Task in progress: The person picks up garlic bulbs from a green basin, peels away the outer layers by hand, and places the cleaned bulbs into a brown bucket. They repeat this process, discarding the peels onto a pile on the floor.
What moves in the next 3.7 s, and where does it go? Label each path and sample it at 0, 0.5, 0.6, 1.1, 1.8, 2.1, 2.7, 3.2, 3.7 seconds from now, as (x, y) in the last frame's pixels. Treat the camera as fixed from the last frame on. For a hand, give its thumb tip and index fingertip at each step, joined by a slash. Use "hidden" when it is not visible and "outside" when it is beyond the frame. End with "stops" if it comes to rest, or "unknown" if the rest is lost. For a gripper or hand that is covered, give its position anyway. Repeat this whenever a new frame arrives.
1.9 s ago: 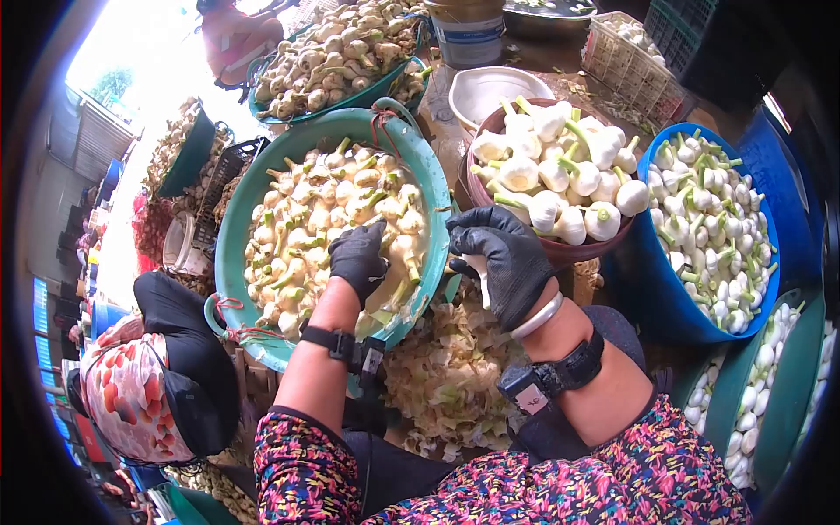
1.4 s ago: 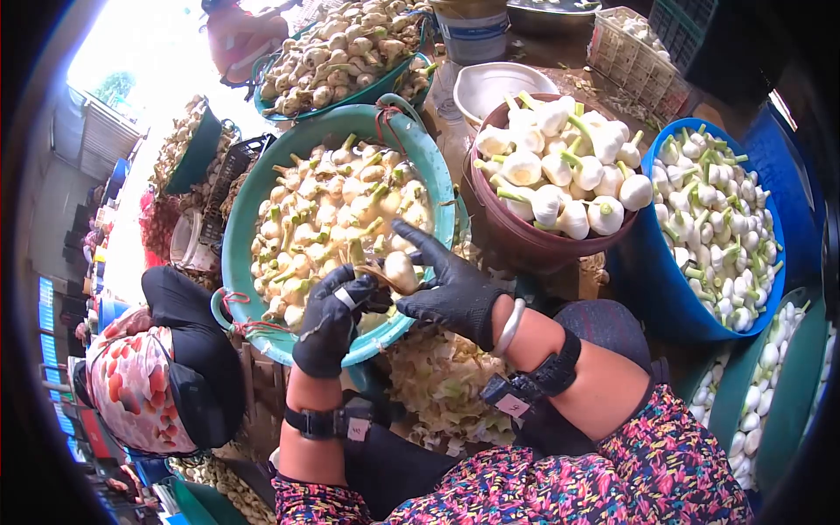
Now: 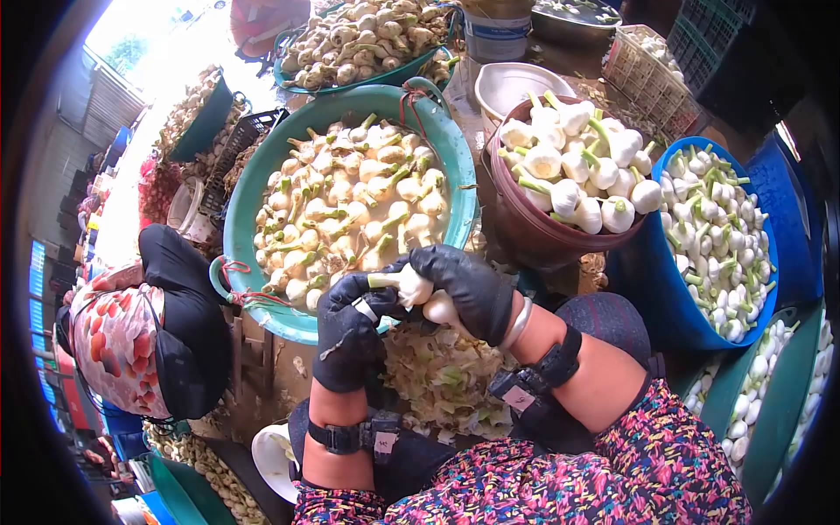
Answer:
white garlic bulb: (441, 308) (451, 307) (447, 312) (454, 317) (457, 291) (459, 282) (445, 306) (215, 384) hidden
garlic bulb with green stem: (413, 283) (415, 272) (415, 266) (423, 275) (379, 273) (395, 284) (373, 289) (242, 414) hidden
left hand: (386, 296)/(392, 276) (390, 298)/(398, 283) (392, 300)/(402, 289) (361, 292)/(366, 260) (350, 286)/(357, 268) (361, 285)/(364, 272) (355, 278)/(361, 264) (221, 390)/(214, 366) (333, 297)/(329, 273)
right hand: (411, 295)/(397, 265) (417, 282)/(410, 263) (412, 279)/(405, 257) (415, 297)/(406, 288) (423, 387)/(416, 367) (425, 309)/(420, 270) (428, 277)/(425, 269) (418, 241)/(402, 211) (474, 190)/(463, 185)

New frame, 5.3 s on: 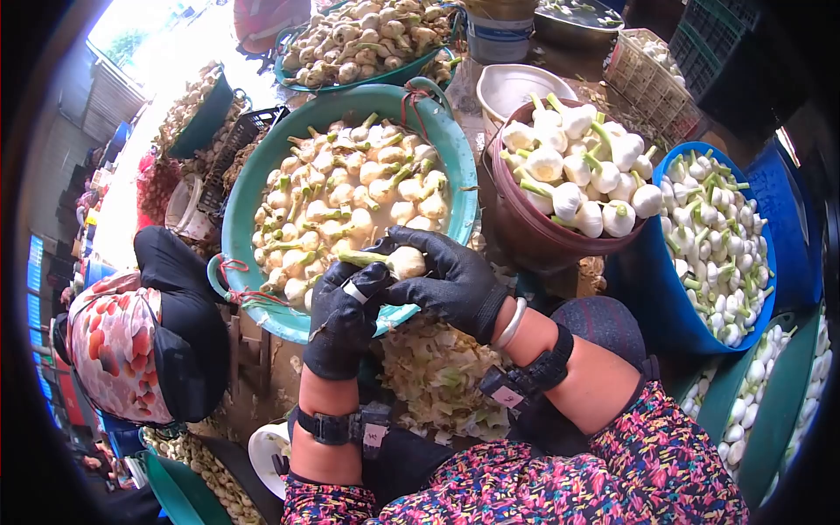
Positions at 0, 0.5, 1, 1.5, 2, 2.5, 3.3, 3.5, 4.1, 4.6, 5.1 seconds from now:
garlic bulb with green stem: (404, 264) (408, 266) (416, 261) (420, 262) (424, 258) (398, 270) (395, 264) (405, 262) (449, 301) (492, 254) (470, 268)
left hand: (380, 274)/(386, 258) (383, 278)/(392, 261) (393, 285)/(393, 255) (380, 291)/(380, 278) (403, 286)/(415, 266) (395, 287)/(395, 254) (377, 280)/(387, 238) (387, 278)/(397, 239) (414, 300)/(422, 270) (407, 237)/(387, 197) (367, 260)/(375, 241)
right hand: (397, 286)/(394, 236) (410, 254)/(398, 257) (410, 269)/(402, 246) (441, 247)/(403, 243) (441, 263)/(415, 226) (428, 284)/(419, 257) (437, 273)/(430, 262) (434, 268)/(434, 261) (441, 276)/(426, 256) (483, 220)/(473, 204) (420, 273)/(418, 214)

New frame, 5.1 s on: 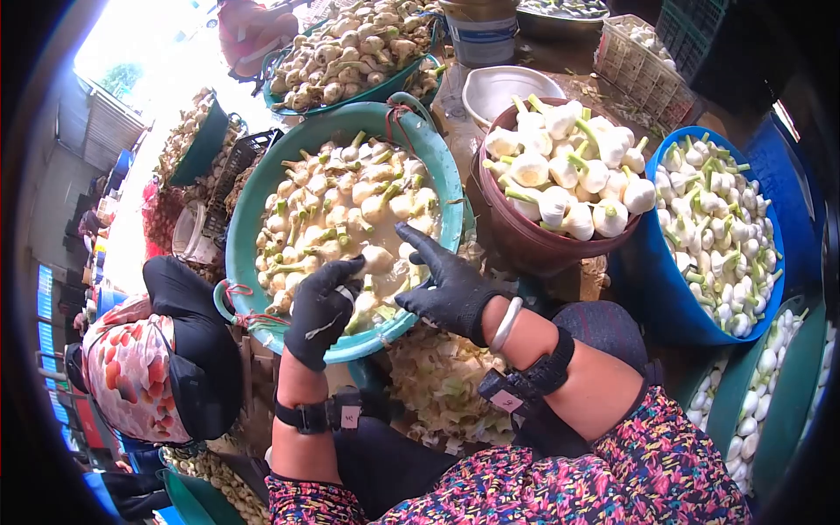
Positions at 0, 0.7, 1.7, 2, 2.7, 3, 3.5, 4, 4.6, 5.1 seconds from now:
garlic bulb with green stem: (450, 287) (418, 310) (422, 324) (432, 353) (431, 323) (431, 310) (430, 288) (267, 339) hidden hidden
garlic bulb with green stem: (375, 260) (385, 294) (391, 294) (400, 338) (365, 314) (362, 291) (420, 326) (295, 369) hidden hidden
left hand: (356, 284)/(362, 264) (359, 294)/(362, 278) (362, 301)/(369, 289) (379, 306)/(381, 288) (341, 305)/(353, 285) (337, 298)/(344, 279) (394, 320)/(408, 289) (272, 357)/(271, 326) (255, 336)/(250, 318) (373, 221)/(365, 215)
right hand: (404, 294)/(399, 236) (382, 324)/(378, 267) (390, 292)/(388, 280) (391, 331)/(394, 334) (393, 316)/(385, 313) (412, 365)/(413, 335) (420, 258)/(418, 238) (404, 259)/(379, 240) (418, 242)/(406, 236) (424, 230)/(420, 224)

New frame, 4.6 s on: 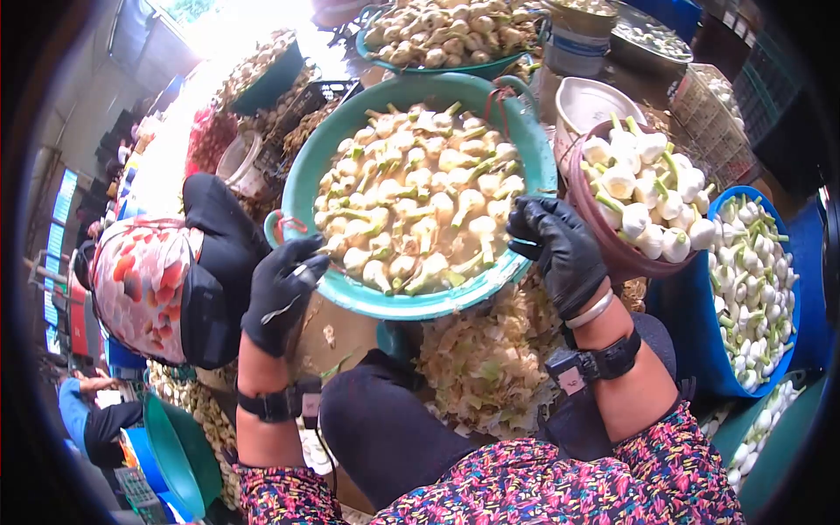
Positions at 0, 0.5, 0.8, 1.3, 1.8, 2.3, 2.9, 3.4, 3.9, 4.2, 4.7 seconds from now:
garlic bulb with green stem: hidden hidden hidden (489, 246) (490, 248) (529, 218) (503, 243) (502, 253) (510, 257) (496, 266) (474, 233)
left hand: (320, 266)/(319, 246) (461, 188)/(451, 180) (439, 173)/(441, 175) (464, 241)/(470, 220) (460, 246)/(467, 231) (476, 270)/(483, 256) (464, 248)/(466, 234) (474, 260)/(480, 239) (471, 259)/(474, 229) (467, 262)/(474, 251) (446, 239)/(458, 227)
right hand: (536, 211)/(522, 202) (548, 200)/(540, 194) (549, 206)/(542, 194) (485, 266)/(481, 227) (492, 255)/(488, 231) (522, 231)/(520, 203) (506, 253)/(497, 225) (506, 250)/(499, 230) (519, 229)/(489, 251) (521, 238)/(503, 233) (504, 296)/(509, 251)

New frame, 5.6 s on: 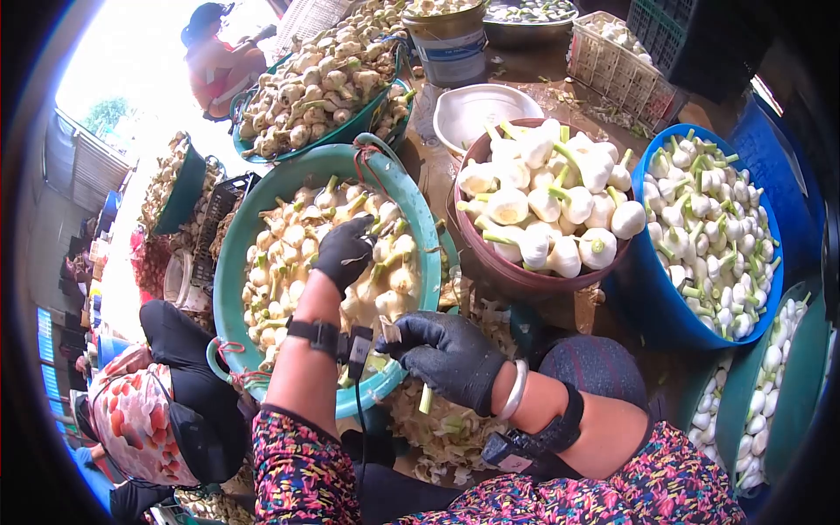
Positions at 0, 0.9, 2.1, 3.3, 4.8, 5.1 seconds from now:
garlic bulb with green stem: (429, 383) (442, 386) (382, 379) (385, 393) (394, 400) (395, 392)
left hand: (370, 241)/(367, 224) (384, 211)/(370, 200) (323, 374)/(331, 349) (335, 387)/(341, 361) (344, 400)/(335, 379) (337, 406)/(313, 369)
right hand: (393, 350)/(379, 345) (405, 347)/(391, 339) (347, 391)/(342, 348) (355, 361)/(344, 352) (361, 380)/(345, 345) (362, 376)/(346, 344)

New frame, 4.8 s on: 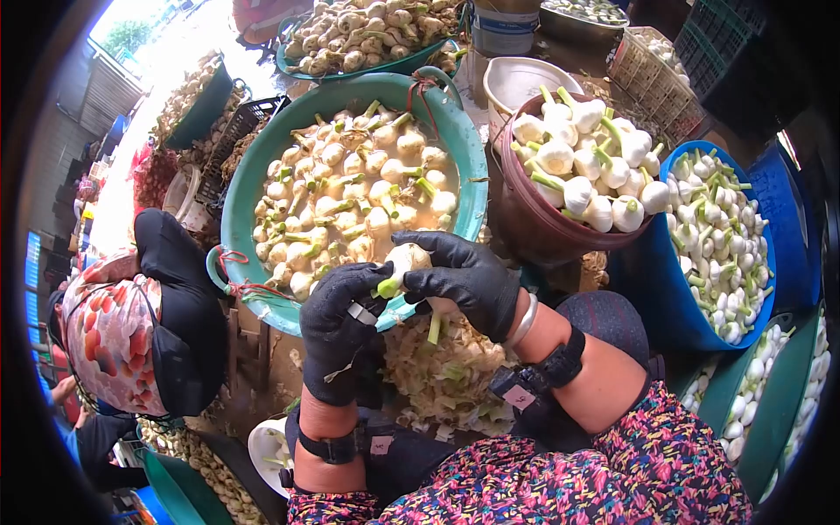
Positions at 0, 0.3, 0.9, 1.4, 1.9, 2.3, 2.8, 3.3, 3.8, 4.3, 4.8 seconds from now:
garlic bulb with green stem: (442, 306) (446, 297) (442, 309) (461, 296) (454, 278) (457, 277) (462, 275) (465, 275) (468, 274) (472, 274) (493, 279)
garlic bulb with green stem: (408, 264) (413, 257) (406, 272) (422, 256) (399, 275) (413, 288) (409, 273) (412, 268) (430, 289) (431, 266) (455, 249)
left hand: (383, 302)/(381, 275) (380, 303)/(364, 256) (332, 300)/(331, 273) (384, 302)/(366, 249) (395, 293)/(391, 255) (404, 298)/(399, 255) (404, 294)/(394, 251) (399, 285)/(400, 238) (411, 306)/(415, 256) (418, 290)/(418, 247) (408, 296)/(407, 268)
right hand: (413, 277)/(397, 242) (417, 272)/(399, 240) (429, 280)/(393, 241) (439, 279)/(412, 228) (423, 290)/(414, 255) (434, 276)/(433, 264) (433, 277)/(435, 263) (454, 267)/(449, 257) (453, 264)/(462, 256) (433, 285)/(420, 238) (470, 264)/(446, 242)

